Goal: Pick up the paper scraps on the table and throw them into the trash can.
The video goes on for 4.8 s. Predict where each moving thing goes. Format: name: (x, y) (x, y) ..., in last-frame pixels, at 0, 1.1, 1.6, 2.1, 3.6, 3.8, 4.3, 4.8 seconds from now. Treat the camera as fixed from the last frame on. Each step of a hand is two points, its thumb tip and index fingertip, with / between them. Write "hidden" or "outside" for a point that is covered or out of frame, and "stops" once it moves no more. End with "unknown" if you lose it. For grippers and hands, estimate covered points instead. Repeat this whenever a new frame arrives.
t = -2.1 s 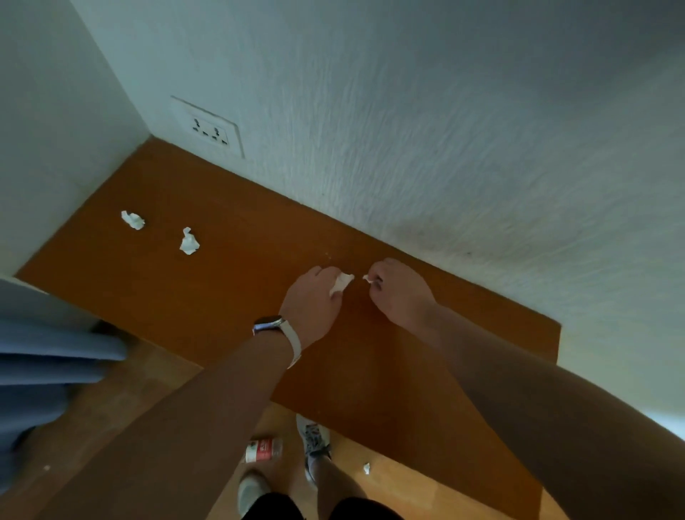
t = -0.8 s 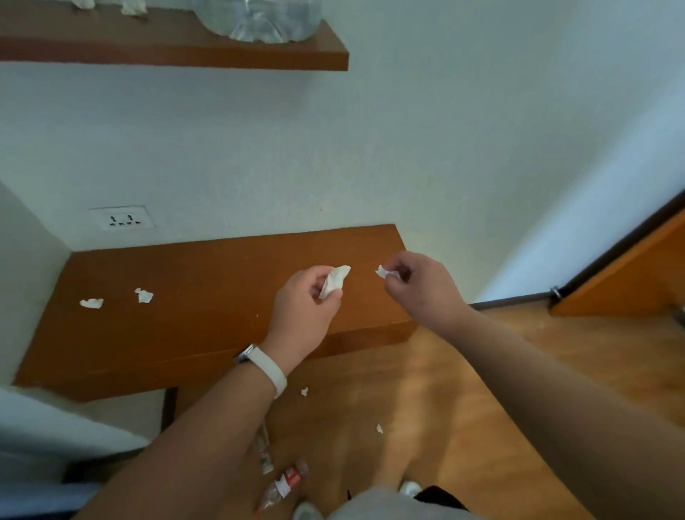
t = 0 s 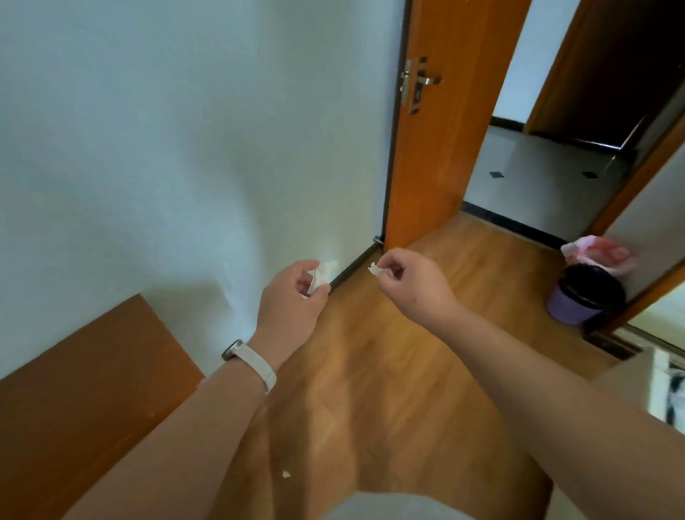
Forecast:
larger white paper scrap: (321, 276) (490, 183) (521, 164) (590, 153) (647, 188) (640, 208) (606, 253) hidden
small white paper scrap: (377, 269) (550, 189) (573, 177) (628, 176) (671, 201) (658, 219) (622, 259) hidden
left hand: (326, 284)/(319, 262) (491, 185)/(492, 177) (520, 166)/(523, 160) (591, 155)/(595, 149) (644, 188)/(649, 189) (637, 207)/(642, 209) (604, 251)/(607, 252) (624, 223)/(631, 223)
right hand: (381, 270)/(376, 266) (550, 190)/(549, 186) (575, 176)/(575, 173) (632, 176)/(632, 175) (675, 201)/(671, 202) (661, 219)/(658, 220) (623, 257)/(624, 261) (649, 230)/(654, 238)

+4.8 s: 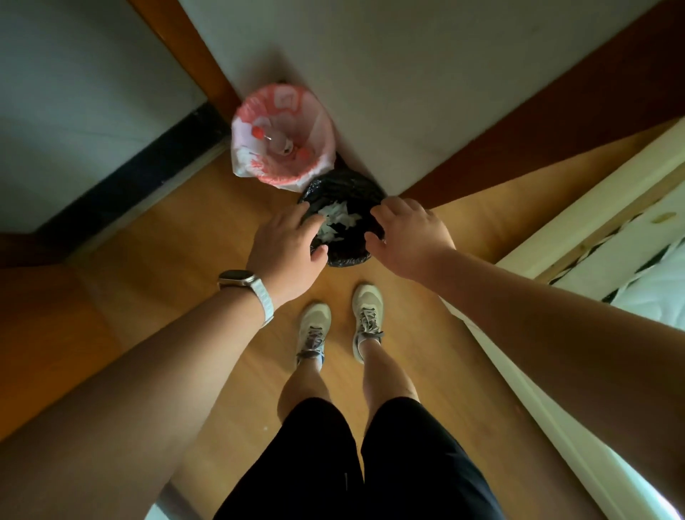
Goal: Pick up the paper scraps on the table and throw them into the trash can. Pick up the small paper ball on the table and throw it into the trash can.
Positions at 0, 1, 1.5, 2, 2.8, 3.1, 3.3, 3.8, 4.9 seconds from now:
left hand: (319, 251)/(318, 222) outside unknown
right hand: (367, 233)/(375, 210) outside unknown

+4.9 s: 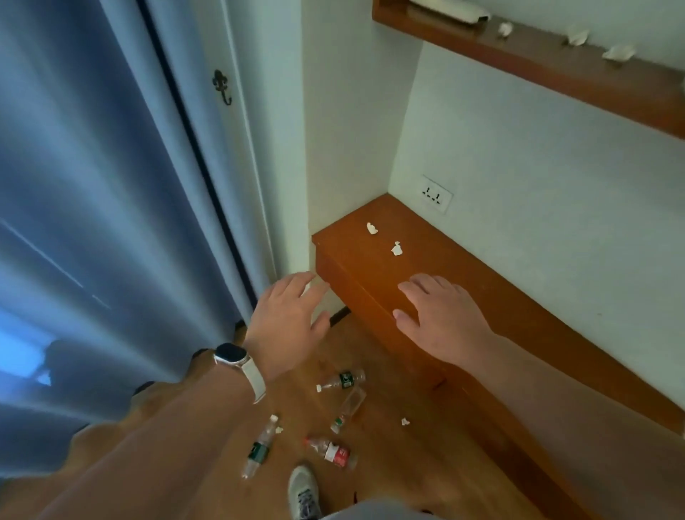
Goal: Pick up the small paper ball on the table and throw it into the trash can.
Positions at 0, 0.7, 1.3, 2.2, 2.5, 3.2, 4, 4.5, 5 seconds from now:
small crumpled white paper ball: (371, 228) (371, 228) (373, 227) (378, 252) (376, 254) (413, 305) outside hidden hidden
small crumpled white paper ball: (397, 249) (397, 249) (396, 249) (406, 265) (415, 266) (492, 346) outside hidden hidden
left hand: (326, 309)/(327, 280) (346, 265)/(348, 251) (376, 233)/(375, 218) (385, 248)/(384, 245) (382, 252)/(383, 246) (419, 313)/(427, 301) outside unknown
right hand: (393, 307)/(397, 281) (403, 267)/(409, 253) (399, 248)/(395, 238) (408, 256)/(405, 255) (413, 257)/(411, 254) (489, 344)/(486, 338) outside unknown

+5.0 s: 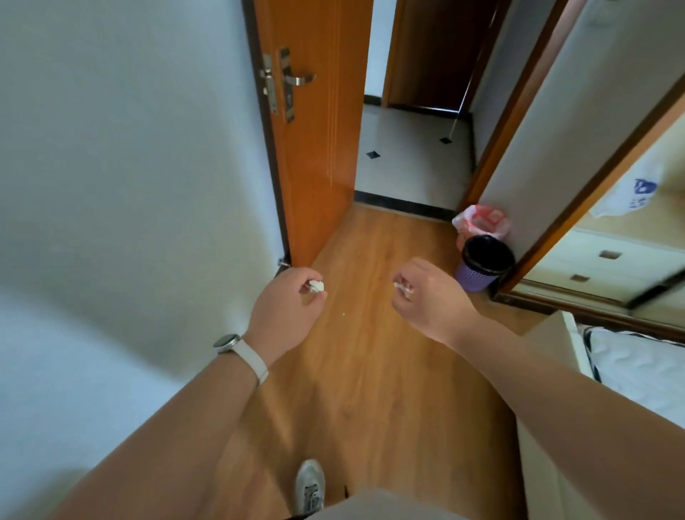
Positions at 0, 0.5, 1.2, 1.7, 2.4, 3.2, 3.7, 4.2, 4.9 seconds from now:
small crumpled white paper ball: (316, 286) (350, 223) (459, 168) (510, 161) (518, 148) (532, 174) hidden hidden hidden
small crumpled white paper ball: (401, 287) (423, 241) (513, 191) (556, 190) (552, 164) (550, 178) hidden hidden hidden
left hand: (323, 291)/(323, 278) (354, 230)/(355, 221) (464, 172)/(466, 166) (512, 164)/(515, 161) (519, 150)/(522, 148) (534, 174)/(534, 174) (541, 163)/(544, 161) (558, 140)/(566, 141) (607, 143)/(625, 149)
right hand: (397, 293)/(395, 287) (415, 241)/(413, 234) (507, 191)/(506, 184) (549, 189)/(551, 184) (548, 162)/(547, 162) (551, 176)/(549, 178) (562, 168)/(563, 173) (581, 144)/(589, 151) (621, 154)/(639, 164)

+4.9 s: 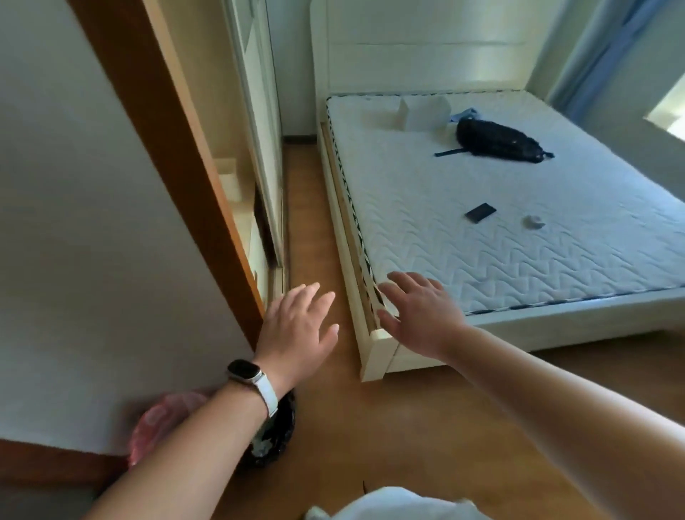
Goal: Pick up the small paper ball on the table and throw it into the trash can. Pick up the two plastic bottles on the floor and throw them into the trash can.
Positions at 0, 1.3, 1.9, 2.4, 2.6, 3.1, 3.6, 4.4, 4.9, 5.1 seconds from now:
left hand: (336, 323)/(329, 294) outside outside outside outside outside outside outside outside outside
right hand: (378, 309)/(381, 287) outside outside outside outside outside outside outside outside outside

